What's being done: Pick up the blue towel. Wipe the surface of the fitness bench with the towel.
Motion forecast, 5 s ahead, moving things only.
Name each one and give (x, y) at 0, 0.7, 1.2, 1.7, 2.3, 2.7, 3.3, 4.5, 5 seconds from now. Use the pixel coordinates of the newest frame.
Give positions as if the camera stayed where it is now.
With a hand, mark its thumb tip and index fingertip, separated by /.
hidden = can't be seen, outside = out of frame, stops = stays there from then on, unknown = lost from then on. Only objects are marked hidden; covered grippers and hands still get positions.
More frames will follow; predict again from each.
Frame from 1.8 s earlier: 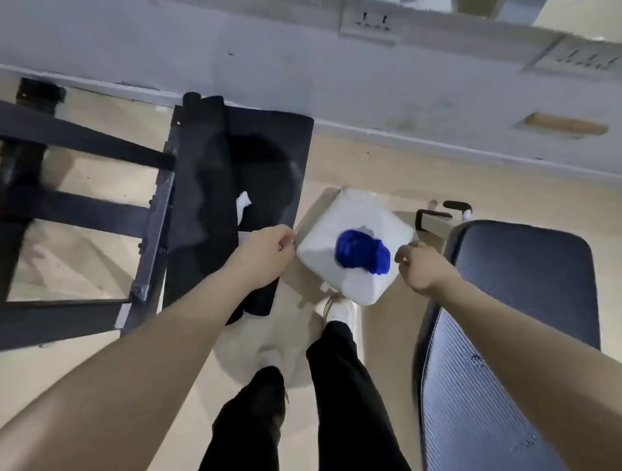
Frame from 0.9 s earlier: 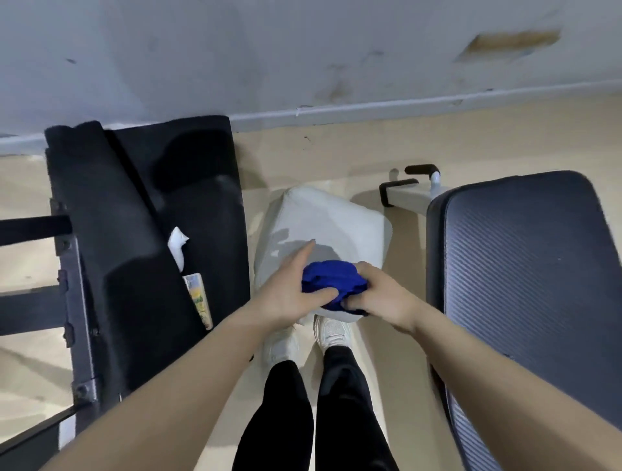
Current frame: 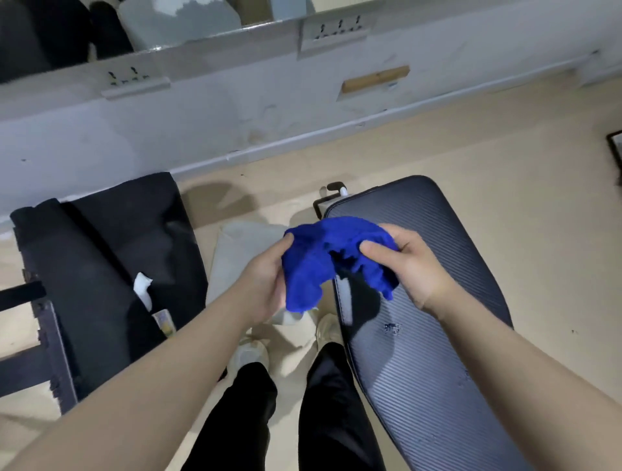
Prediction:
blue towel: (332, 249) (417, 239) (435, 187) (426, 184) (364, 216) (341, 213) (359, 226) (341, 267) (369, 277)
left hand: (295, 235)/(321, 241) (418, 211)/(408, 208) (374, 235)/(337, 192) (368, 241)/(335, 192) (339, 228)/(326, 201) (334, 245)/(334, 221) (364, 262)/(325, 205) (320, 255)/(322, 223) (357, 258)/(338, 237)
right hand: (355, 250)/(351, 247) (430, 210)/(393, 211) (419, 192)/(434, 172) (416, 205)/(418, 177) (352, 249)/(352, 216) (330, 241)/(330, 211) (359, 254)/(352, 222) (342, 288)/(329, 272) (367, 309)/(358, 276)

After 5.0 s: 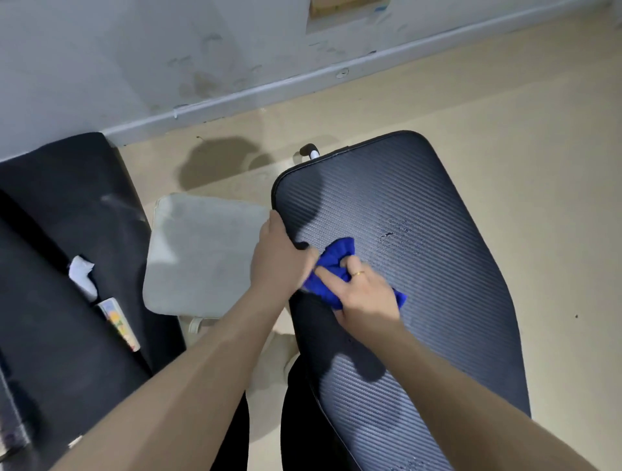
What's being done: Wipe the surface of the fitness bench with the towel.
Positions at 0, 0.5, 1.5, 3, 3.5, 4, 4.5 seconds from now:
blue towel: (334, 270) (392, 240) (453, 206) (313, 214) (313, 277) (335, 306) (362, 319)
left hand: (313, 247)/(292, 218) (373, 259)/(304, 199) (368, 257)/(317, 200) (272, 242)/(283, 216) (282, 298)/(283, 251) (299, 332)/(285, 275) (298, 326)/(284, 271)
right hand: (331, 311)/(319, 270) (387, 266)/(382, 233) (442, 224)/(450, 191) (303, 233)/(307, 195) (301, 314)/(299, 272) (324, 342)/(322, 299) (351, 352)/(347, 310)

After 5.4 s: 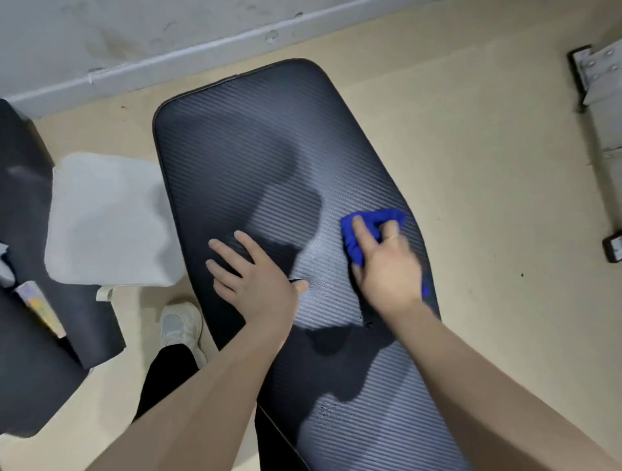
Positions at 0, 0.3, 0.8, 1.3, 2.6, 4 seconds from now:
blue towel: (370, 231) (406, 196) (372, 203) (304, 248) (290, 265) (377, 257)
left hand: (309, 277)/(235, 229) (306, 275)/(234, 228) (308, 276)/(235, 229) (226, 309)/(170, 265) (212, 307)/(199, 268) (310, 314)/(217, 302)
right hand: (353, 266)/(357, 222) (400, 212)/(408, 183) (356, 221)/(364, 186) (285, 276)/(292, 235) (278, 285)/(283, 245) (371, 279)/(366, 244)

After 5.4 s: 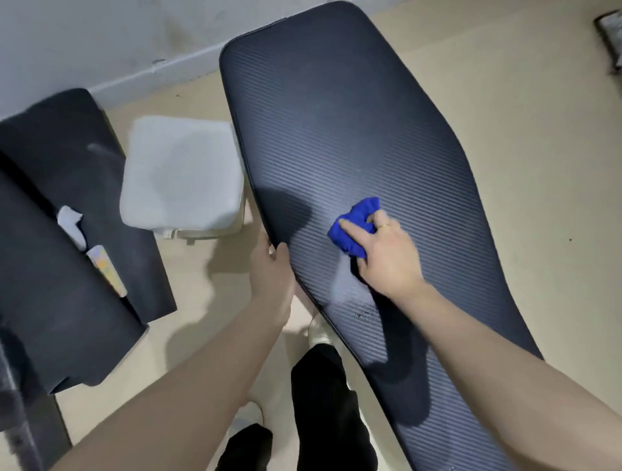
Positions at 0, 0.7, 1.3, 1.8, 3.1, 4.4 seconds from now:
blue towel: (355, 226) (301, 239) (321, 263) (369, 243) (405, 255) (367, 359)
left hand: (282, 247)/(281, 226) (271, 232)/(267, 218) (266, 224)/(262, 214) (265, 228)/(263, 217) (316, 270)/(274, 256) (311, 287)/(285, 257)
right hand: (360, 253)/(345, 220) (297, 254)/(286, 228) (323, 283)/(312, 258) (368, 256)/(362, 230) (406, 269)/(395, 243) (371, 377)/(347, 359)

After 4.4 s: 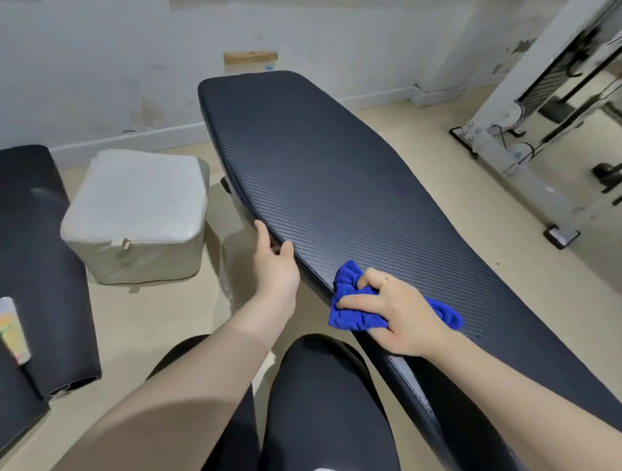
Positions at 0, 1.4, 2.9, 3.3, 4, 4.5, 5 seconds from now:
blue towel: (358, 299) (376, 248) (424, 265) (406, 326) (488, 326) (476, 317) (473, 299)
left hand: (288, 239)/(259, 218) (301, 253)/(281, 253) (363, 314)/(323, 288) (359, 314)/(320, 288) (361, 314)/(322, 289) (354, 311)/(319, 291) (360, 328)/(335, 309)
right hand: (366, 319)/(337, 308) (386, 264)/(363, 241) (431, 280)/(408, 257) (421, 348)/(391, 324) (493, 351)/(471, 314) (479, 339)/(456, 306) (484, 312)/(464, 286)

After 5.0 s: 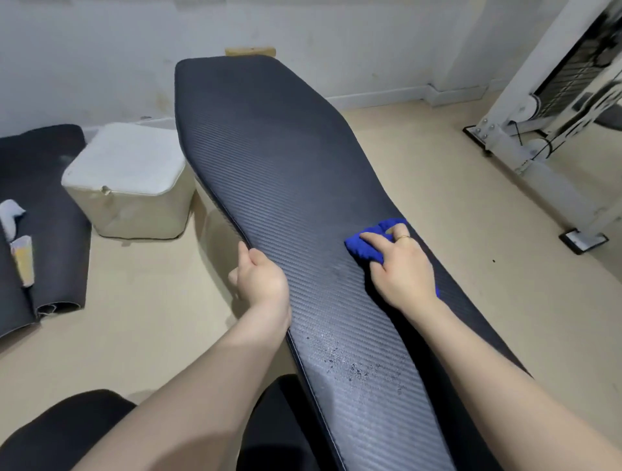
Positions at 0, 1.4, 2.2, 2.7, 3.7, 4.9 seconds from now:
blue towel: (373, 242) (308, 277) (371, 301) (428, 257) (395, 279) (338, 394)
left hand: (249, 250)/(239, 239) (243, 262)/(247, 251) (290, 294)/(256, 285) (287, 293)/(267, 281) (288, 288)/(254, 285) (314, 361)/(280, 313)
right hand: (381, 254)/(367, 230) (321, 297)/(291, 274) (378, 322)/(353, 296) (433, 266)/(420, 247) (393, 298)/(383, 272) (333, 426)/(320, 389)

